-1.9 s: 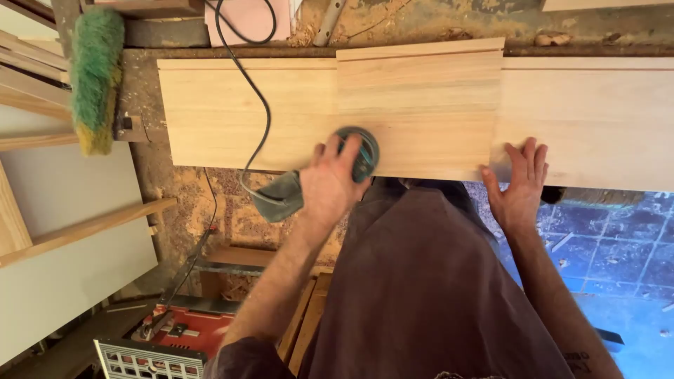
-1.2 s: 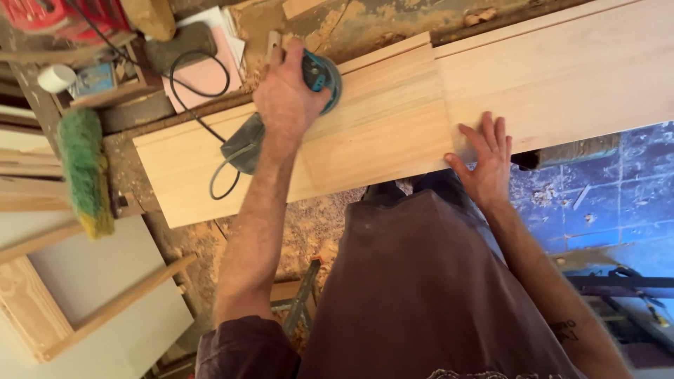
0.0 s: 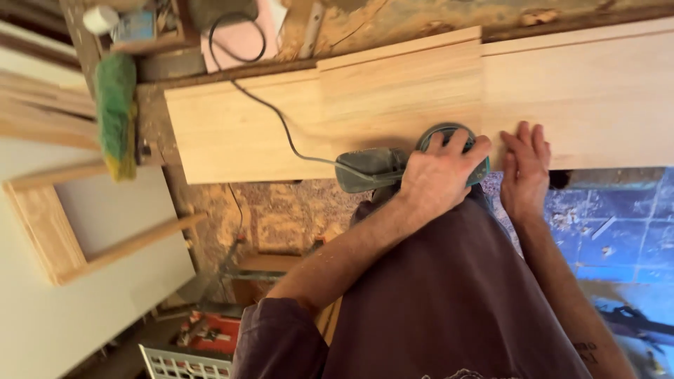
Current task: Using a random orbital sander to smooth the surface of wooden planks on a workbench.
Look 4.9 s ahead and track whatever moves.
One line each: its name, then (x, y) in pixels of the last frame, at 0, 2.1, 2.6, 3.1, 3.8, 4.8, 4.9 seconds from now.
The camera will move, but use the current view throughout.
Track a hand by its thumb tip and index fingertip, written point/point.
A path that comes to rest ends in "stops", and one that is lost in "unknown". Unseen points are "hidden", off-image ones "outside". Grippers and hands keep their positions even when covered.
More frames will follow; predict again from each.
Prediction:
teal random orbital sander: (442, 160) hidden (443, 158) (507, 169) (406, 209) (346, 173) (350, 169)
short wooden panel: (402, 103) (497, 124) outside outside outside hidden hidden
short wooden panel: hidden outside outside outside outside (421, 120) (423, 119)
right hand: (511, 153)/(502, 135) outside outside outside outside (454, 114)/(482, 82) (452, 112)/(480, 79)

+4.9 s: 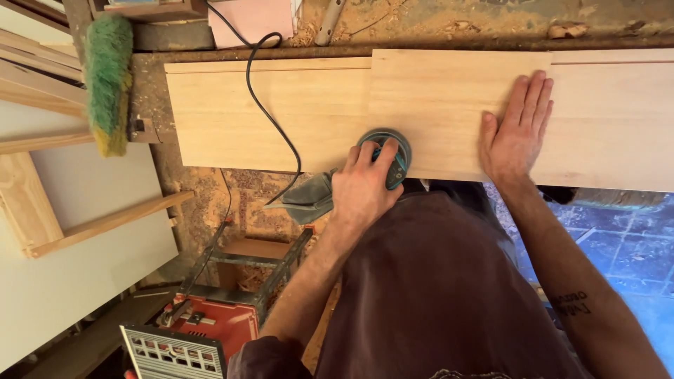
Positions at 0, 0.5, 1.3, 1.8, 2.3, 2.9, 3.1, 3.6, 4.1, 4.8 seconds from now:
teal random orbital sander: (377, 163) (388, 98) (393, 139) (378, 128) (394, 54) (382, 169) (403, 166) (395, 93) (425, 98) (408, 160)
left hand: (397, 185)/(392, 146) (408, 113)/(397, 69) (410, 160)/(404, 118) (394, 145)/(386, 106) (414, 62)/(401, 17) (400, 191)/(392, 152) (426, 187)/(421, 146) (413, 98)/(397, 57) (441, 114)/(441, 68) (427, 178)/(425, 137)
right hand: (490, 112)/(525, 79) (499, 108)/(530, 74) (502, 106)/(531, 74) (502, 108)/(529, 76) (506, 109)/(529, 77) (505, 107)/(527, 75) (507, 107)/(527, 76) (519, 114)/(532, 83) (516, 117)/(528, 83) (526, 114)/(528, 85)

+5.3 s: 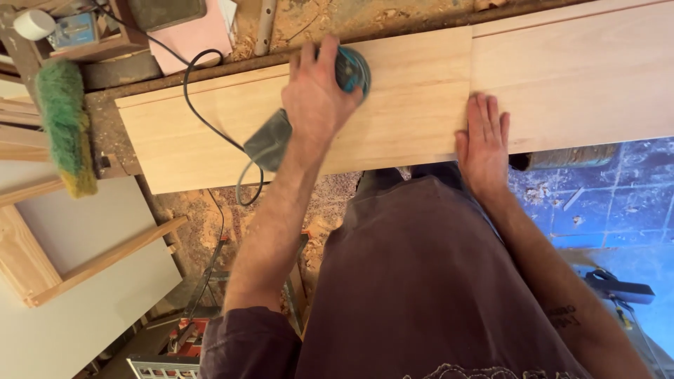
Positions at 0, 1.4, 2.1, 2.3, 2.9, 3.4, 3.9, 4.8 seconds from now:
teal random orbital sander: (339, 77) (371, 139) (393, 51) (392, 75) (386, 147) (402, 52) (423, 82) (429, 87)
short wooden panel: (392, 100) (395, 101) (400, 104) (397, 105) (394, 98) (415, 95) (413, 94) (420, 91)
left hand: (361, 81)/(332, 40) (388, 157)/(378, 117) (416, 61)/(402, 2) (414, 92)/(402, 36) (405, 169)/(400, 126) (418, 59)/outside (442, 101)/(437, 51) (452, 101)/(439, 58)
right hand: (460, 130)/(472, 100) (457, 138)/(468, 111) (463, 139)/(471, 114) (462, 138)/(470, 114) (457, 138)/(468, 111) (466, 137)/(474, 113) stops

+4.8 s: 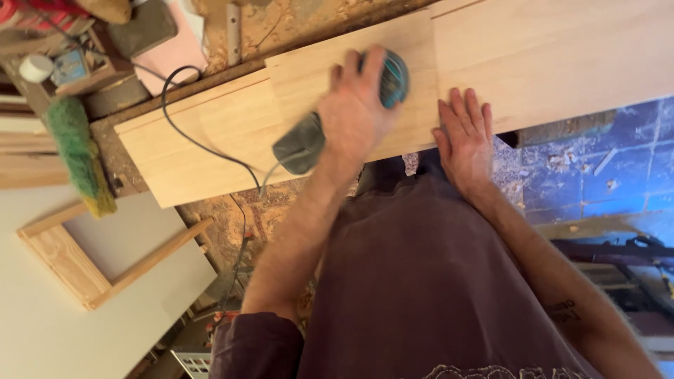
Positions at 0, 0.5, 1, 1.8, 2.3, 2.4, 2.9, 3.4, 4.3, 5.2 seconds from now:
teal random orbital sander: (377, 84) (410, 40) (395, 122) (408, 36) (421, 82) (417, 104) (414, 134) (415, 35) (410, 128) (418, 134)
left hand: (405, 95)/(381, 54) (425, 61)/outside (410, 150)/(408, 104) (426, 56)/outside (435, 108)/(439, 58) (430, 130)/(441, 83) (427, 158)/(440, 121) (430, 52)/outside (425, 155)/(436, 111) (427, 162)/(445, 124)
right hand: (436, 129)/(441, 105) (442, 161)/(439, 156) (482, 130)/(449, 133) (490, 132)/(447, 129) (491, 130)/(448, 125) (494, 131)/(450, 127) (491, 133)/(449, 131) (481, 132)/(445, 128) (486, 130)/(448, 130) (490, 134)/(449, 131)

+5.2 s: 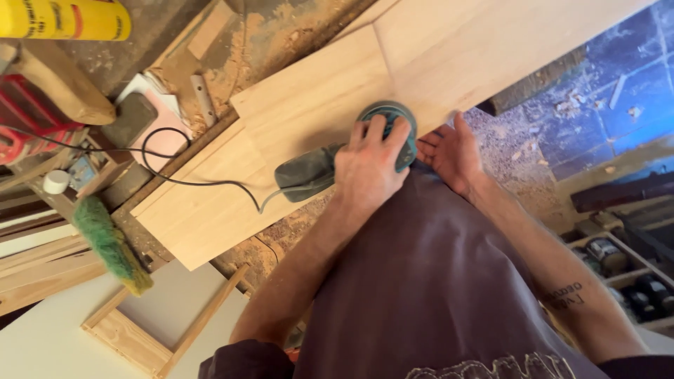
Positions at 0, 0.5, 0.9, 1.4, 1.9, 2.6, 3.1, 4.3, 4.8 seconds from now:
teal random orbital sander: (381, 140) (373, 141) (370, 92) (344, 77) (357, 159) (355, 71) (343, 50) (308, 155) (312, 90)
left hand: (401, 163)/(401, 123) (394, 163)/(390, 124) (392, 107)/(376, 64) (368, 88)/(341, 39) (380, 178)/(369, 140) (382, 83)/(358, 31) (370, 56)/(340, 18) (333, 167)/(301, 133) (343, 100)/(299, 56)
right hand: (462, 112)/(423, 122) (461, 110)/(422, 123) (459, 113)/(420, 120) (444, 119)/(416, 121) (437, 113)/(416, 122) (406, 141)/(420, 129) (404, 143)/(418, 128) (408, 133)/(419, 128) (396, 132)/(396, 136)

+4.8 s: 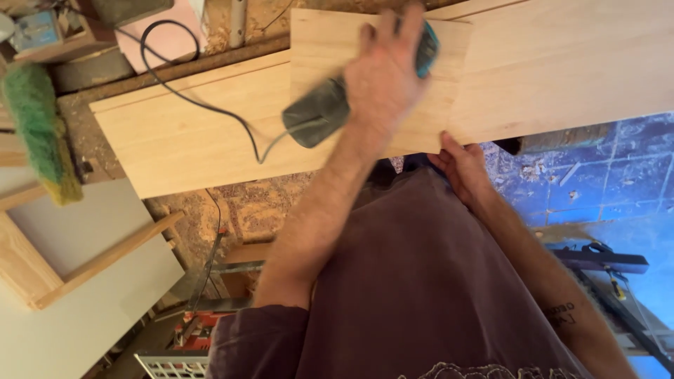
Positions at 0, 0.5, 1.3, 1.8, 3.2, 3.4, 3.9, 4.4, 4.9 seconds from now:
teal random orbital sander: (405, 55) (367, 143) (304, 114) (306, 53) (247, 148) (254, 134) (295, 44) (382, 3) (482, 25)
short wooden panel: (377, 82) (380, 79) (374, 84) (379, 79) (334, 86) (334, 86) (374, 81) (387, 76) (391, 84)
left hand: (428, 79)/(417, 13) (398, 166)/(383, 117) (331, 122)/(291, 88) (325, 34)/(301, 27) (266, 175)/(210, 130) (264, 154)/(227, 104) (321, 67)/(291, 3) (410, 8)/outside (496, 54)/outside
right hand: (445, 133)/(439, 137) (449, 123)/(438, 127) (436, 127)/(452, 149) (441, 130)/(447, 145) (267, 157)/(246, 119) (287, 152)/(258, 100) (397, 93)/(405, 54) (448, 75)/(475, 42) (443, 131)/(488, 93)

